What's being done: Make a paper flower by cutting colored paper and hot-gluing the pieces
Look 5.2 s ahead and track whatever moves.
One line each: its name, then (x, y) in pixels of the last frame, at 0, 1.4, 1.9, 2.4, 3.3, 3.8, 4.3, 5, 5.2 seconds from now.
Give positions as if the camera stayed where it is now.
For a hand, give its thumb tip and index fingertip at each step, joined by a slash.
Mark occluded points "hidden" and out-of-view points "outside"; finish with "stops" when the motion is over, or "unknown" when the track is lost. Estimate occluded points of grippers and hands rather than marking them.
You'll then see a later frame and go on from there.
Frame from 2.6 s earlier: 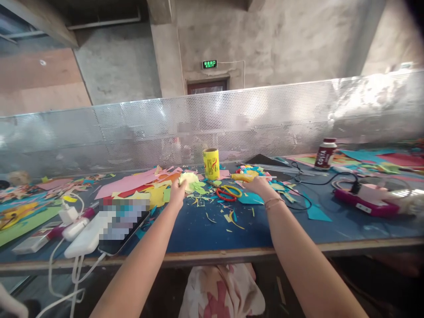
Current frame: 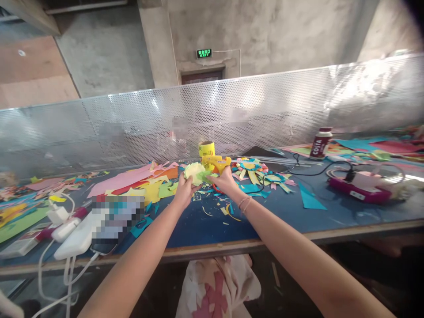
pale yellow paper flower with green leaves: (197, 174) (194, 173) (187, 173) (194, 173) (200, 178) (188, 169) stops
left hand: (194, 175)/(190, 167) (191, 173)/(186, 167) (185, 174)/(181, 170) (187, 186)/(192, 177) (197, 176)/(195, 175) (187, 174)/(184, 169) (186, 176)/(184, 172) stops
right hand: (208, 176)/(217, 163) (212, 172)/(219, 163) (213, 172)/(222, 166) (211, 170)/(214, 168) (209, 176)/(213, 169) (217, 168)/(227, 165) (222, 168)/(226, 166) stops

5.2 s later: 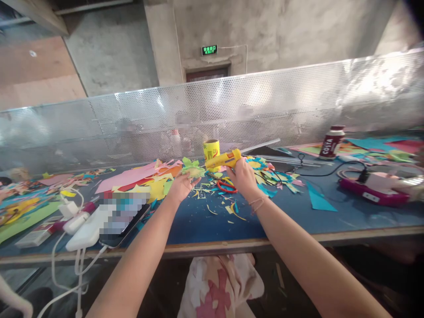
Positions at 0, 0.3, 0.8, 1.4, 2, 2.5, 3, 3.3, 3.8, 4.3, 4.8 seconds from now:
left hand: (191, 172)/(189, 171) (191, 171)/(189, 171) (191, 172)/(189, 170) (196, 174)/(194, 172) (198, 175)/(197, 173) (197, 174)/(197, 173) (197, 175)/(196, 172) (197, 174)/(197, 172) (197, 174)/(196, 171) (196, 173)/(195, 172) (199, 176)/(198, 174)

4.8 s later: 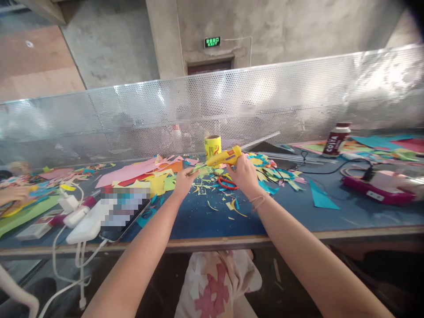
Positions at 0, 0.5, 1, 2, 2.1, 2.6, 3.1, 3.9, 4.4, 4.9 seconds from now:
yellow hot glue gun: (226, 155) (223, 158) (224, 158) (223, 157) (223, 157) (222, 157) (222, 158) (224, 158) (220, 161) (219, 161)

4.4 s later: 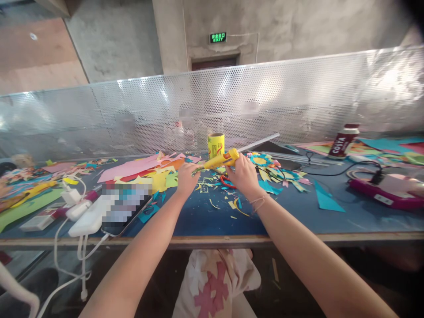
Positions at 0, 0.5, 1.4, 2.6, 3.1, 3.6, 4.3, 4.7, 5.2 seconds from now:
yellow hot glue gun: (223, 159) (223, 159) (225, 155) (224, 155) (225, 155) (228, 154) (225, 157) (226, 158) (231, 153)
left hand: (199, 171)/(204, 167) (197, 171)/(202, 166) (197, 168)/(199, 166) (196, 167)/(198, 165) (195, 167)/(198, 164) (196, 166)/(196, 164) (197, 167)/(197, 164) (197, 168)/(198, 164) (194, 165)/(188, 161)

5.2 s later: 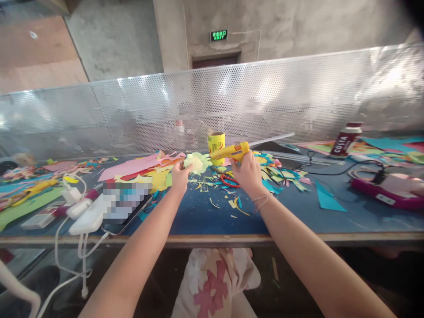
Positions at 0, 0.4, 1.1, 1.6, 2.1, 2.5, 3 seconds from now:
yellow hot glue gun: (231, 152) (232, 151) (233, 150) (231, 151) (231, 151) (234, 149) (233, 169)
right hand: (232, 159)/(237, 155) (232, 159)/(238, 154) (234, 159)/(237, 155) (235, 159)/(235, 154) (235, 159)/(236, 156) (232, 158)/(238, 153) (228, 174)/(237, 170)

